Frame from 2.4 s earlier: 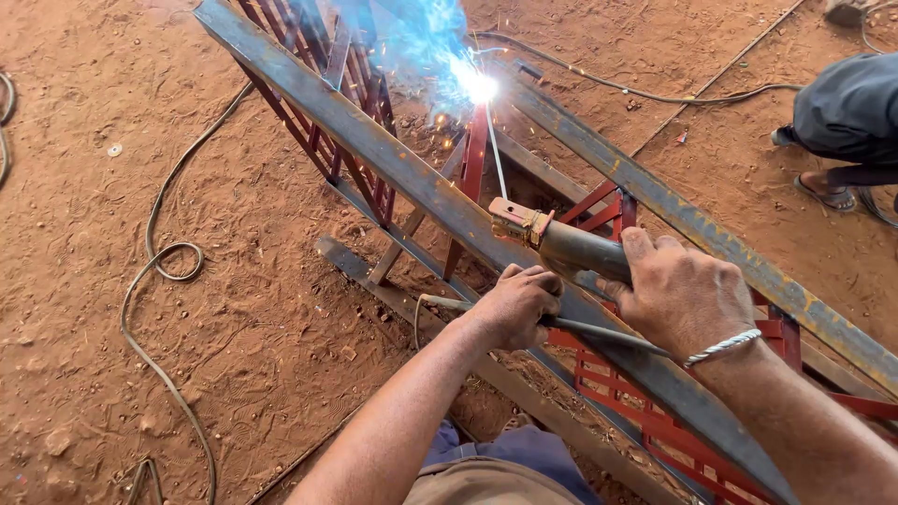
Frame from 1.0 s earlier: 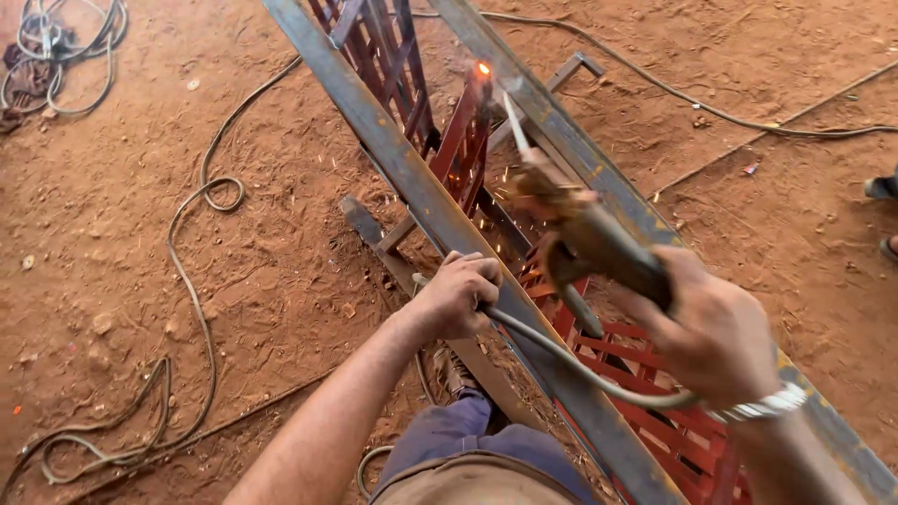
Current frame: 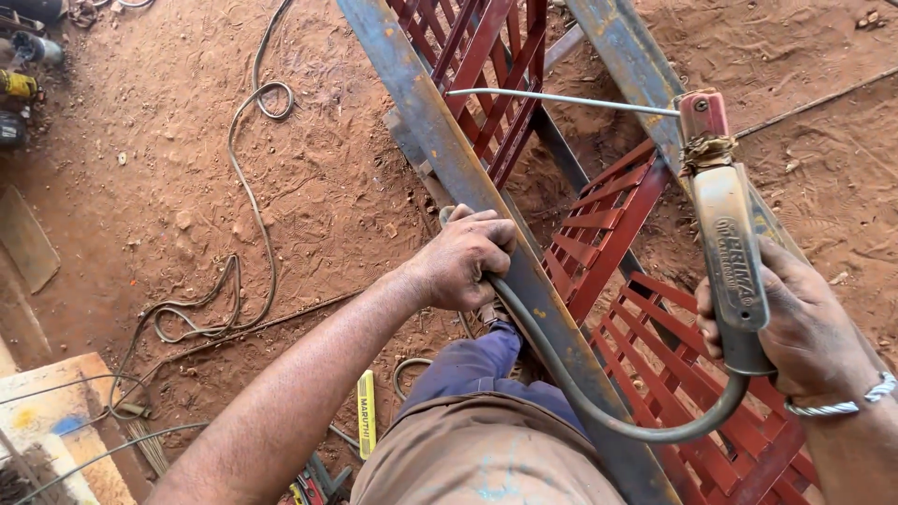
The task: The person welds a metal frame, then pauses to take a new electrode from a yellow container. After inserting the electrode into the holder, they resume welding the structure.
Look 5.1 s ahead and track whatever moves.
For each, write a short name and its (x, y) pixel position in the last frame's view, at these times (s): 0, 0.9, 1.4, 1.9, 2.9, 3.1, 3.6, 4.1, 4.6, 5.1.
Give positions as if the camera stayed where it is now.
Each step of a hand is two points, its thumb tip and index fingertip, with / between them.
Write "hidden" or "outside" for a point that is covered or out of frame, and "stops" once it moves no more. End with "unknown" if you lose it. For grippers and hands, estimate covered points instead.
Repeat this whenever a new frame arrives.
welding electrode holder with rod: (727, 238) (714, 241) (704, 245) (700, 246) (698, 246) (696, 246) (695, 243) (696, 233) stops
right hand: (743, 255)/(718, 263) (736, 275)/(712, 268) (723, 279)/(705, 268) (718, 281)/(702, 260) (717, 279)/(702, 264) (716, 280)/(700, 261) (712, 274)/(694, 264) (711, 261)/(694, 248) (711, 263)/(691, 246) (713, 255)/(691, 249)

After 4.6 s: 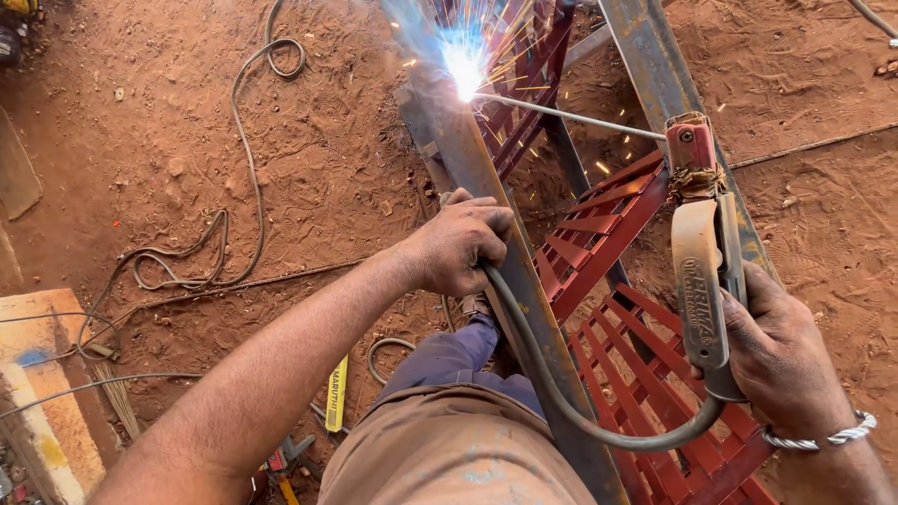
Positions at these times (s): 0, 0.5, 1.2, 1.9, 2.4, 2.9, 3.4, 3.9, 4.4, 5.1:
welding electrode holder with rod: (704, 258) (707, 259) (893, 337) (751, 355) (729, 358) (723, 356) (724, 349) (730, 349) (734, 349) (728, 353)
grey welding cable: (556, 396) (555, 397) (607, 444) (569, 486) (559, 500) (549, 489) stops
left hand: (477, 275)/(482, 272) (475, 275)/(479, 273) (525, 348)/(538, 350) (518, 407)/(510, 389) (512, 401)/(506, 374) (514, 402)/(501, 388) (514, 399)/(496, 391) (515, 400)/(501, 390) stops
right hand: (713, 284)/(696, 266) (717, 277)/(696, 269) (881, 376)/(858, 378) (760, 391)/(742, 379) (732, 394)/(714, 384) (730, 389)/(712, 386) (726, 379)/(709, 378) (723, 382)/(714, 385) (730, 383)/(716, 385) (724, 391)/(713, 395)

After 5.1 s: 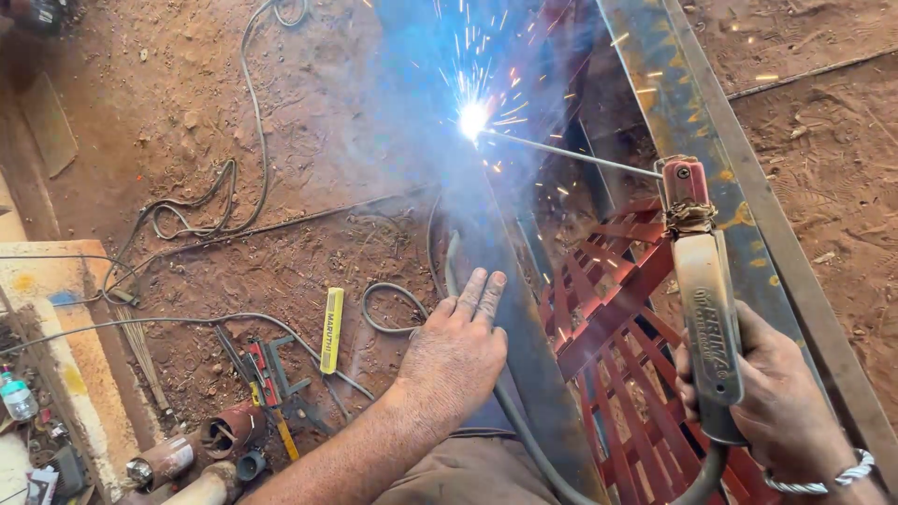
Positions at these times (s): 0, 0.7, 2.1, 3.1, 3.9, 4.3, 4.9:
welding electrode holder with rod: (703, 295) (697, 293) (712, 285) (714, 281) (720, 289) (712, 235) (549, 145)
grey welding cable: (522, 429) (528, 432) (531, 431) (533, 432) (554, 444) (551, 436) (528, 367)
left hand: (486, 353)/(474, 342) (486, 351)/(474, 340) (487, 351)/(475, 342) (487, 353)/(477, 340) (499, 355)/(487, 347) (508, 345)/(511, 329) (526, 340)/(535, 325)
right hand: (697, 333)/(687, 338) (698, 334)/(689, 324) (707, 324)/(701, 324) (707, 323)/(704, 324) (737, 338)/(721, 310) (695, 344)/(780, 260) (585, 231)/(560, 146)

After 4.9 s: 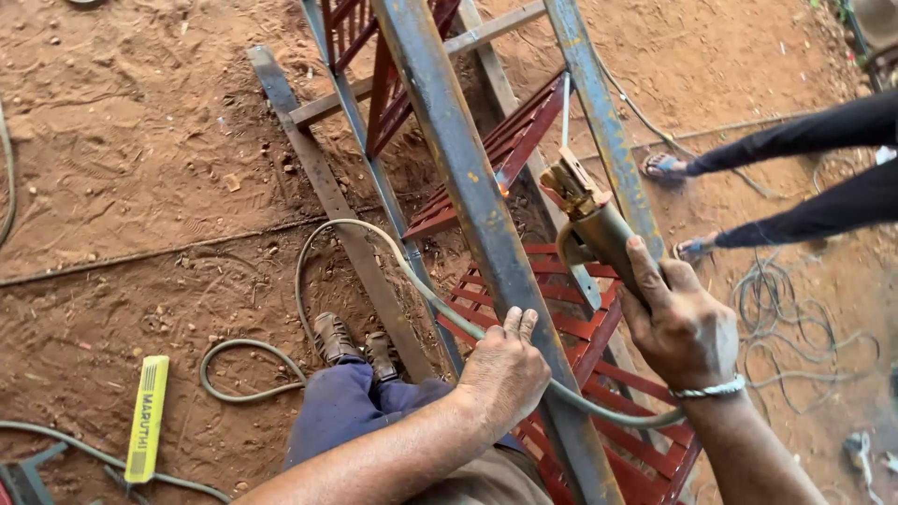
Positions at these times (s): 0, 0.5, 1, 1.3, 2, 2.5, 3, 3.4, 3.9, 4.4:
welding electrode holder with rod: (603, 230) (594, 231) (591, 240) (594, 242) (587, 245) (578, 248) stops
grey welding cable: (561, 393) (558, 393) (555, 395) (554, 393) (553, 395) (549, 395) (547, 393) stops
right hand: (623, 292)/(632, 238) (615, 296)/(627, 239) (611, 302)/(619, 246) (612, 304)/(620, 252) (601, 309)/(611, 254) (601, 306)/(602, 254) (592, 307)/(601, 252) (586, 305)/(598, 250) (576, 319)/(601, 255) (581, 302)/(592, 248)

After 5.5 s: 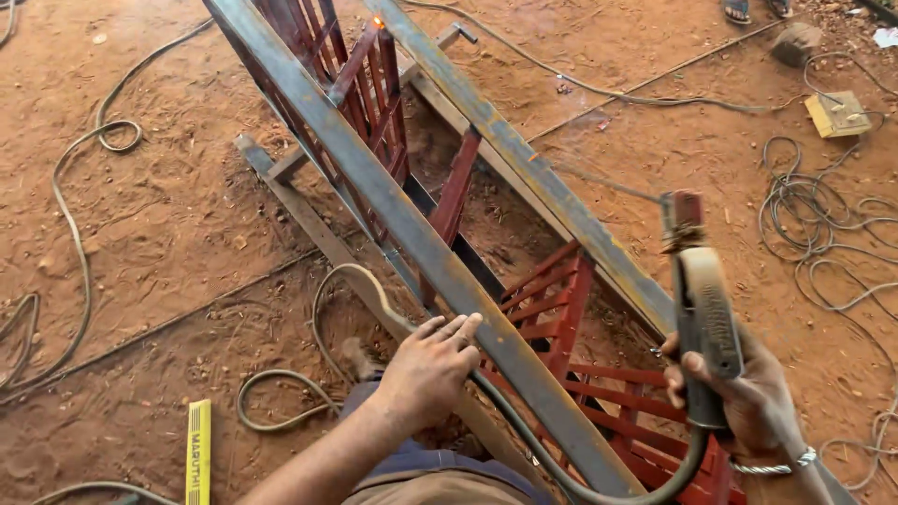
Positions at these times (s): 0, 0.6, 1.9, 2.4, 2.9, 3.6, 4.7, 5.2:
welding electrode holder with rod: (700, 309) (604, 297) (582, 321) (583, 322) (579, 326) (575, 324) stops
grey welding cable: (525, 432) (514, 445) (492, 421) stops
left hand: (461, 377)/(466, 362) (462, 386)/(460, 380) (463, 386)/(457, 373) stops
right hand: (692, 356)/(688, 316) (620, 329)/(612, 280) (599, 359)/(589, 306) (597, 353)/(590, 310) (595, 357)/(589, 313) stops

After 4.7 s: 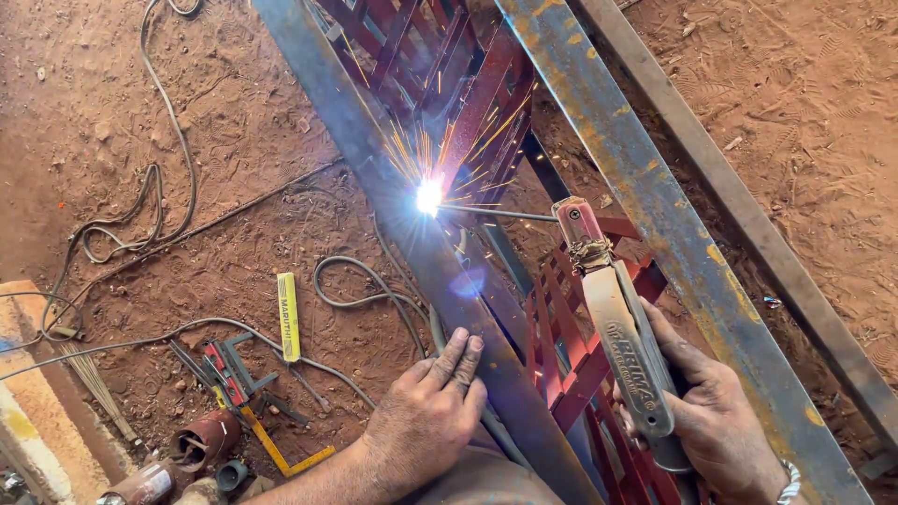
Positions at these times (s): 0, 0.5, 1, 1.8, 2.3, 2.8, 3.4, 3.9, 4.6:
welding electrode holder with rod: (619, 328) (619, 326) (616, 327) (606, 327) (602, 328) (604, 323) stops
right hand: (630, 389)/(639, 311) (638, 385)/(645, 309) (636, 386)/(646, 307) (625, 389)/(637, 304) (622, 390)/(637, 303) (626, 389)/(632, 304) (623, 371)/(626, 298) (620, 372)/(625, 298) (615, 375)/(618, 295)

